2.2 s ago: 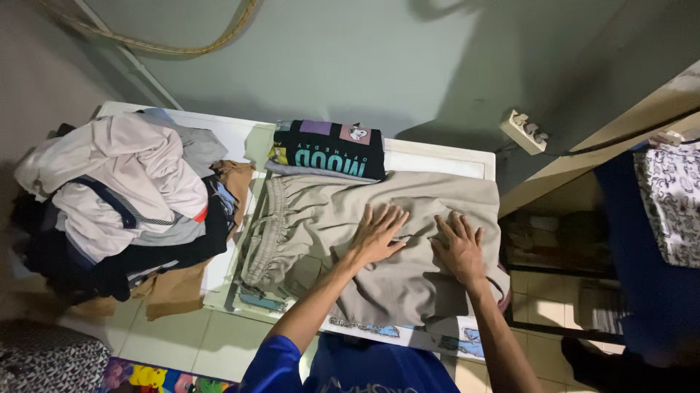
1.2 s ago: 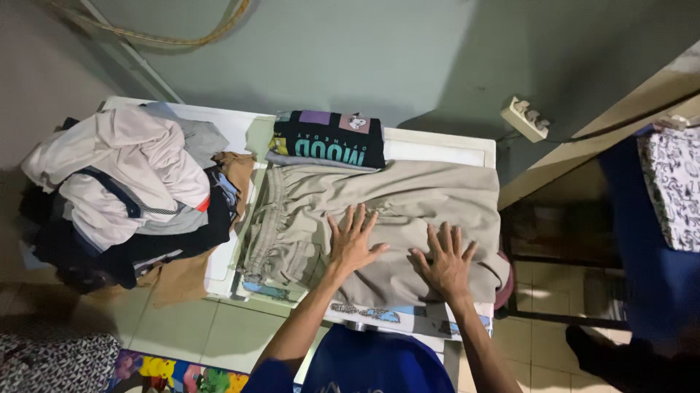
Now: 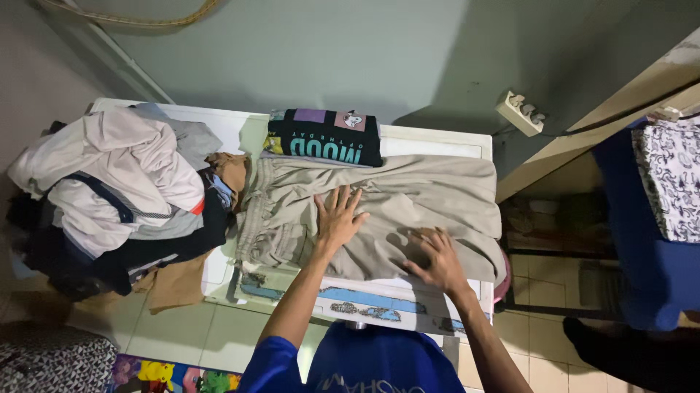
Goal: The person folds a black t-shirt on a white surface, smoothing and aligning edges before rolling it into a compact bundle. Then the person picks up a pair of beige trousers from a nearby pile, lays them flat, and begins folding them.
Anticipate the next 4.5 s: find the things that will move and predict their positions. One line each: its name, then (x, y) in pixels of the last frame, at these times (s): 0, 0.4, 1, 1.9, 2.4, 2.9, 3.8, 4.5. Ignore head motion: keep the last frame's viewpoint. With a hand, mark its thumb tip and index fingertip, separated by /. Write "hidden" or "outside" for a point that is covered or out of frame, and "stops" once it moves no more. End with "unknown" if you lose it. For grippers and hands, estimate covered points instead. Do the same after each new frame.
left hand: (367, 216)/(359, 190) (407, 271)/(406, 251) (394, 249)/(390, 248) (418, 257)/(425, 248) (415, 264)/(425, 257) (426, 298)/(434, 288) (407, 270)/(402, 233) (422, 252)/(428, 223)
right hand: (406, 263)/(412, 235) (426, 253)/(427, 248) (447, 262)/(446, 243) (476, 250)/(476, 249) (480, 246)/(481, 230) (498, 226)/(496, 223) (439, 267)/(464, 242) (429, 250)/(451, 221)

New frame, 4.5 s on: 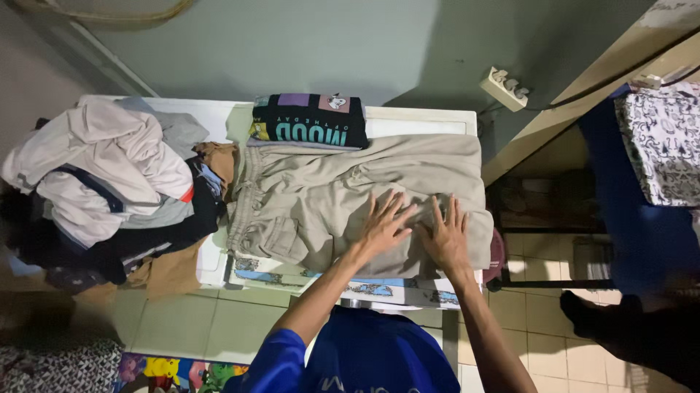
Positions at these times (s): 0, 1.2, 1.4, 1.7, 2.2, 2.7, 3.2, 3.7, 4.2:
beige trousers: (361, 203) (364, 204) (366, 204) (367, 200) (367, 208) (366, 215) stops
left hand: (410, 232)/(414, 202) (415, 240)/(416, 198) (414, 240)/(417, 202) (415, 240)/(416, 197) (392, 230)/(392, 197) (393, 239)/(390, 202) (366, 228)/(360, 202) (344, 235)/(339, 212) (333, 235)/(328, 213)
right hand: (417, 228)/(436, 198) (427, 232)/(440, 204) (427, 228)/(438, 201) (427, 226)/(439, 201) (434, 225)/(447, 201) (403, 231)/(418, 202) (386, 232)/(400, 202) (378, 240)/(390, 210) (379, 234)/(391, 210)

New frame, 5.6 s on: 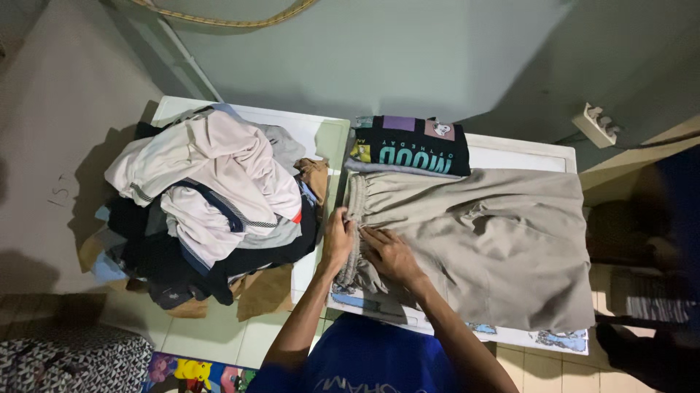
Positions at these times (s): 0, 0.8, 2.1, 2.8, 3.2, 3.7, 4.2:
left hand: (354, 219)/(346, 206) (385, 255)/(377, 229) (405, 233)/(405, 209) (403, 247)/(404, 217) (408, 221)/(407, 204) (414, 219)/(405, 183) (415, 222)/(413, 196)
right hand: (366, 255)/(363, 229) (420, 279)/(420, 259) (431, 248)/(447, 223) (441, 253)/(465, 232) (448, 231)/(462, 220) (446, 210)/(467, 185) (440, 216)/(455, 192)

